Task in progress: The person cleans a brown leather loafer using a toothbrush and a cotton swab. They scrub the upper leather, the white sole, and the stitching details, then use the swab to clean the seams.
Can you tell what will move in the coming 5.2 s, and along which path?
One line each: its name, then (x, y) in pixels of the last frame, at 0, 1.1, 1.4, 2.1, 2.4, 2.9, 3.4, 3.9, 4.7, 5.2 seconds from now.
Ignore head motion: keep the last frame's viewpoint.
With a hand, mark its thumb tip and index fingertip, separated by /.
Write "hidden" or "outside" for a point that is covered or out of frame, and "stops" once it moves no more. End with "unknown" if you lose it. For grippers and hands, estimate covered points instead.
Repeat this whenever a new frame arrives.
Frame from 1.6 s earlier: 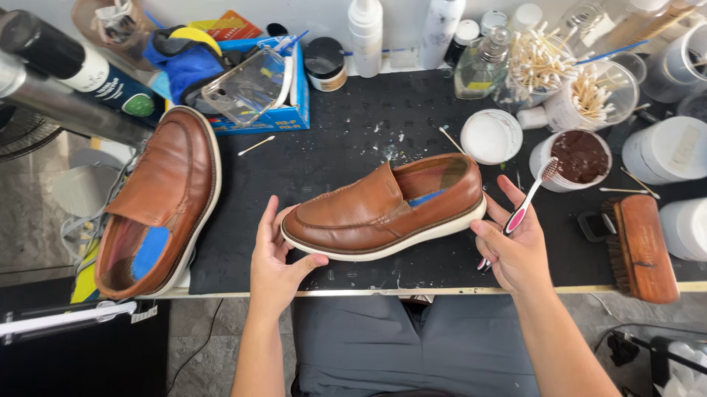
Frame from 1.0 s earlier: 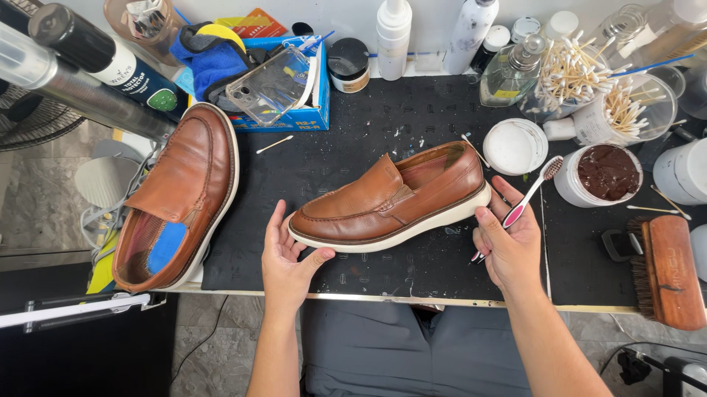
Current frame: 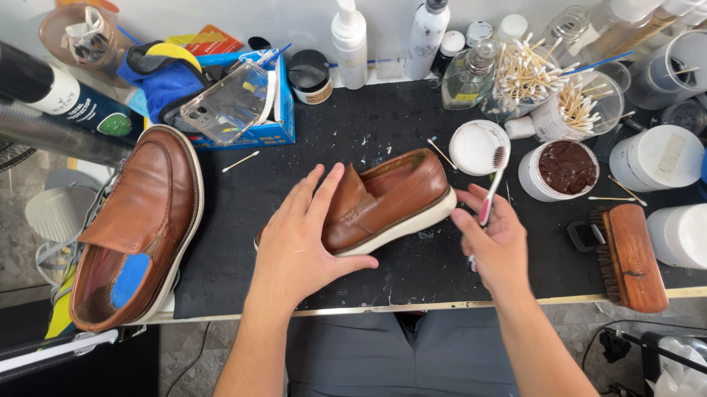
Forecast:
brown leather loafer: (357, 212) (380, 227) (372, 229) stops
pink and white toothbrush: (487, 207) (628, 207) (489, 254) (458, 247) (459, 237) (457, 238) (460, 237) (449, 247) (457, 239) (473, 217)
left hand: (374, 268)/(338, 165) (367, 288)/(358, 181) stops
right hand: (460, 215)/(473, 189) (614, 209)/(624, 200) (484, 262)/(485, 238) (450, 254)/(455, 231) (452, 248)/(453, 226) (454, 244)/(455, 222) (456, 253)/(453, 227) (451, 253)/(448, 225) (456, 241)/(455, 221) (468, 230)/(466, 207)

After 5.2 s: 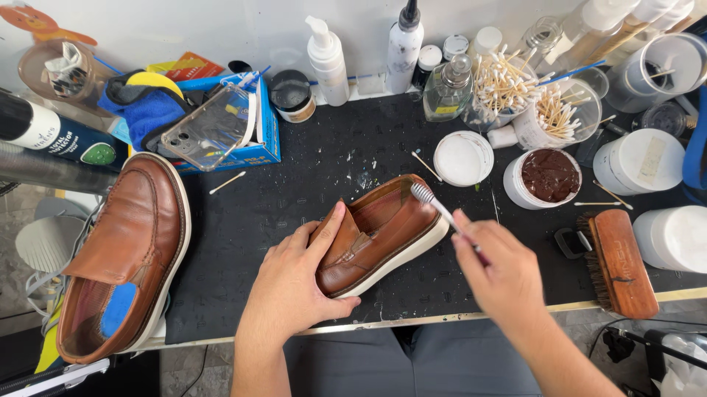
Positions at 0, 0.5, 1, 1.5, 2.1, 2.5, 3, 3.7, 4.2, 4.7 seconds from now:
pink and white toothbrush: (460, 229) (436, 267) (466, 225) (442, 244) (427, 258) (402, 277) (430, 252) (430, 262) (434, 256) (439, 255)
left hand: (353, 307)/(342, 198) (351, 302)/(348, 190) (355, 302)/(345, 192) (351, 298)/(339, 193) (352, 298)/(338, 193) (351, 298)/(339, 192) (352, 297)/(338, 191) (349, 295)/(328, 188) stops
right hand: (456, 242)/(452, 219) (440, 267)/(436, 246) (457, 240)/(452, 218) (436, 252)/(437, 227) (421, 269)/(421, 247) (406, 275)/(406, 250) (423, 265)/(424, 243) (427, 269)/(427, 246) (431, 263)/(430, 240) (431, 268)/(427, 246)

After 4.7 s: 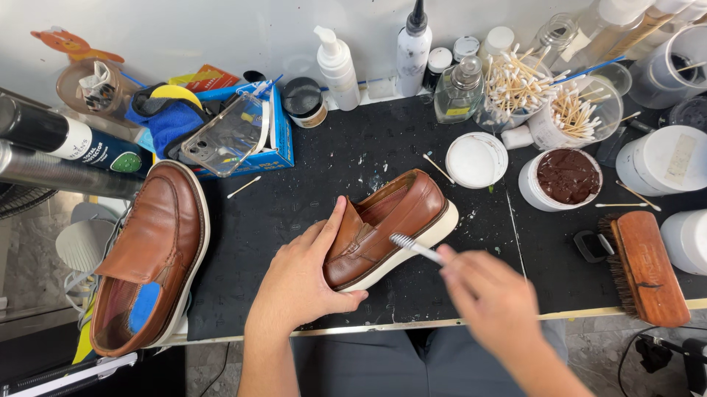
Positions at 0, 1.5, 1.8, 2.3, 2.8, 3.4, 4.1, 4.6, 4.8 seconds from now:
brown leather loafer: (367, 238) (368, 240) (367, 239) (343, 256) (328, 253) (337, 242) (339, 241) (354, 236) (358, 236)
pink and white toothbrush: (451, 262) (460, 232) (445, 252) (438, 254) (416, 254) (422, 264) (407, 282) (426, 324) (426, 327)
left hand: (358, 303)/(340, 196) (359, 307)/(350, 200) (364, 304)/(343, 195) (379, 304)/(297, 248) (352, 338)/(265, 286) (366, 323)/(286, 281) (365, 324)/(289, 279) (388, 318)/(303, 280) (393, 318)/(316, 276)
right hand: (444, 276)/(438, 254) (466, 243)/(438, 234) (453, 259)/(435, 246) (418, 284)/(425, 241) (405, 295)/(410, 234) (421, 272)/(422, 257) (404, 288)/(413, 292) (421, 323)/(430, 324) (421, 326)/(432, 328)

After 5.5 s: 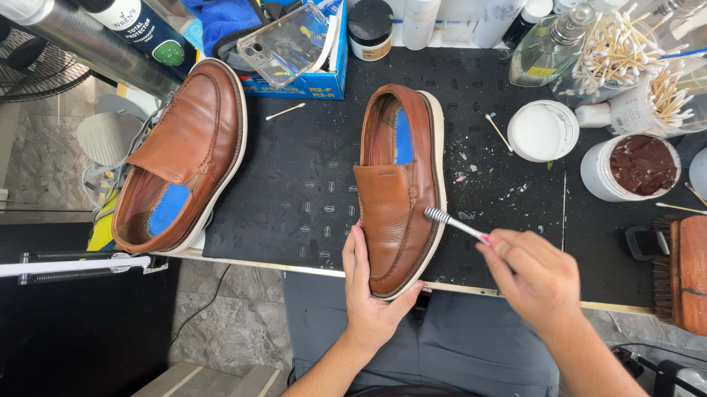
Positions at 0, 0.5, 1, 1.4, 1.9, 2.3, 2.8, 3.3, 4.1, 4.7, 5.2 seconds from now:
brown leather loafer: (399, 192) (404, 198) (415, 193) (409, 188) (407, 200) (401, 199) (411, 190) (405, 187) stops
pink and white toothbrush: (487, 239) (491, 250) (508, 265) (508, 259) (529, 254) (532, 200) outside (702, 211) (543, 257) (534, 249) (538, 230)
left hand: (420, 283)/(353, 226) (421, 290)/(366, 232) (452, 295)/(403, 236) (457, 253)/(401, 207) (430, 219)/(429, 178) (398, 244)/(410, 159) (408, 241)/(410, 149) (413, 224)/(407, 152) (412, 230)/(405, 156) stops
right hand: (483, 245)/(498, 249) (464, 273)/(477, 249) (469, 280)/(492, 271) (471, 269)/(492, 267) (494, 254)/(513, 257) (501, 205)/(516, 211) (703, 230)/outside (694, 216)/(704, 214) (531, 261)/(536, 244) (519, 247)/(525, 233) (525, 236)/(530, 223)

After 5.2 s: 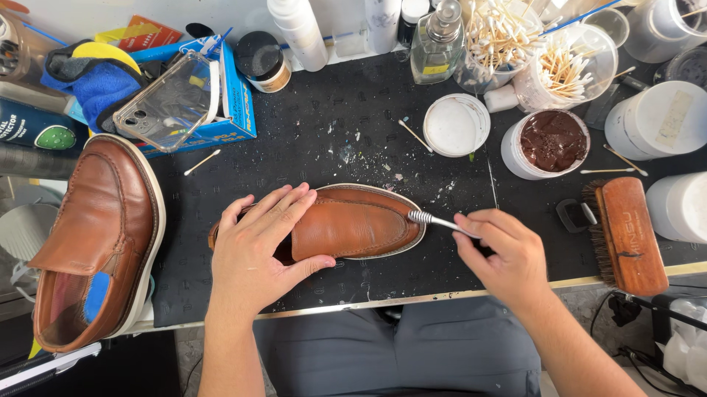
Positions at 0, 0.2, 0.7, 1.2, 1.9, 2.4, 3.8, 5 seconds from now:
brown leather loafer: (317, 224) (317, 224) (317, 225) (318, 225) (317, 223) (318, 221) (327, 247) (332, 253)
pink and white toothbrush: (466, 230) (463, 247) (468, 246) (467, 247) (463, 226) (462, 244) (466, 239) (601, 188)
left hand: (336, 263)/(312, 193) (337, 261)/(309, 190) (335, 263)/(310, 195) (336, 263)/(311, 195) (334, 263)/(311, 196) (333, 261)/(310, 193) (324, 248)/(305, 207) (336, 253)/(311, 207)
right hand: (456, 238)/(457, 226) (453, 243)/(452, 233) (459, 244)/(461, 235) (459, 243)/(460, 233) (453, 229)/(453, 217) (454, 243)/(456, 232) (455, 250)/(459, 219) (592, 200)/(609, 189)

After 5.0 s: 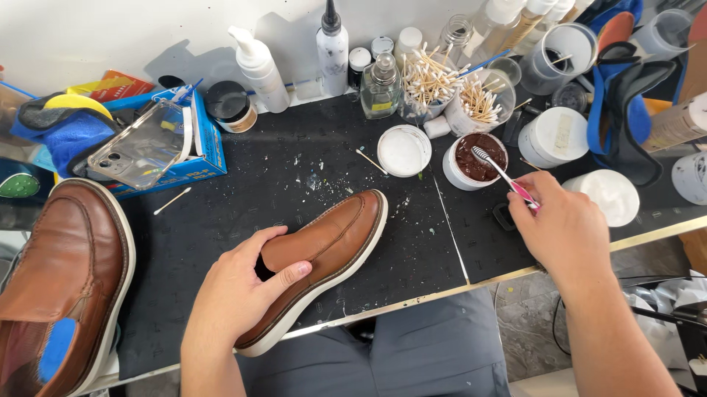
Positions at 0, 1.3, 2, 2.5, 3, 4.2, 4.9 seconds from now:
brown leather loafer: (307, 268) (306, 266) (307, 266) (309, 264) (306, 266) (312, 257) (320, 251)
pink and white toothbrush: (519, 190) (383, 289) (407, 268) (402, 276) (393, 283) (448, 228) (524, 195)
left hand: (311, 265)/(285, 231) (312, 266)/(281, 230) (308, 267)/(282, 232) (309, 267)/(282, 231) (307, 267)/(281, 231) (301, 246)/(279, 223) (311, 235)/(293, 221)
right hand: (515, 200)/(525, 190) (385, 288)/(389, 277) (398, 278)/(403, 277) (404, 279)/(408, 272) (399, 280)/(403, 278) (442, 236)/(445, 221) (518, 201)/(521, 188)

